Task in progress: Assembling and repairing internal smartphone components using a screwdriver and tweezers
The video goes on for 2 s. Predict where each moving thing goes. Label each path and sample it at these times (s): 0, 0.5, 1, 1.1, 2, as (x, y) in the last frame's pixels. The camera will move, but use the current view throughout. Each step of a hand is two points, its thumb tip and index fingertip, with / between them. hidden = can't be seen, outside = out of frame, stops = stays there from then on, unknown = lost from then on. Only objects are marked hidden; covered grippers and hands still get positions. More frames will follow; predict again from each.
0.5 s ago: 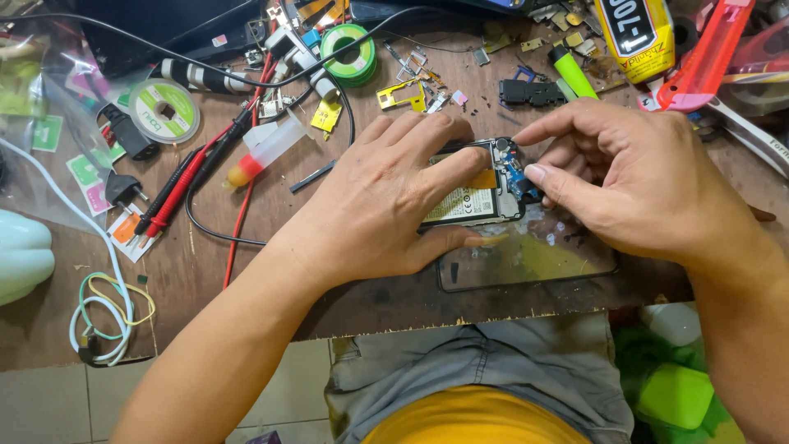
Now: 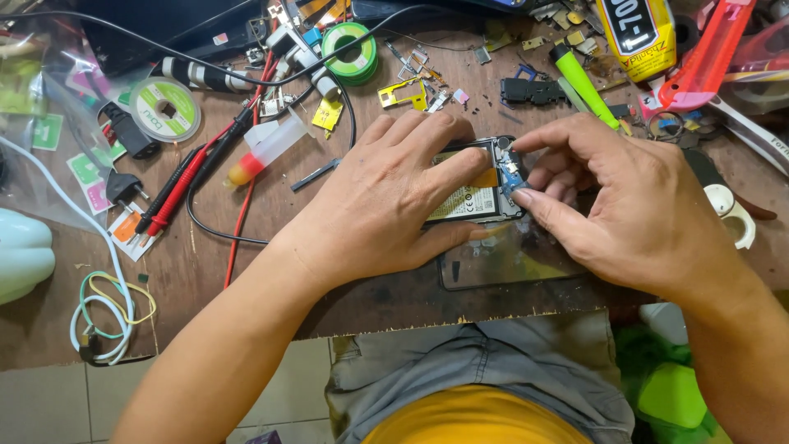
small blue circuit board: (512, 175) (529, 169) (517, 167) stops
left hand: (492, 228)/(471, 173) (490, 230)/(470, 177) (487, 231)/(476, 174) (484, 233)/(478, 179) (483, 239)/(489, 153)
right hand: (526, 200)/(521, 152) (544, 182)/(541, 139) (528, 175)/(524, 152) (527, 172)/(524, 149) (567, 152)/(516, 162)

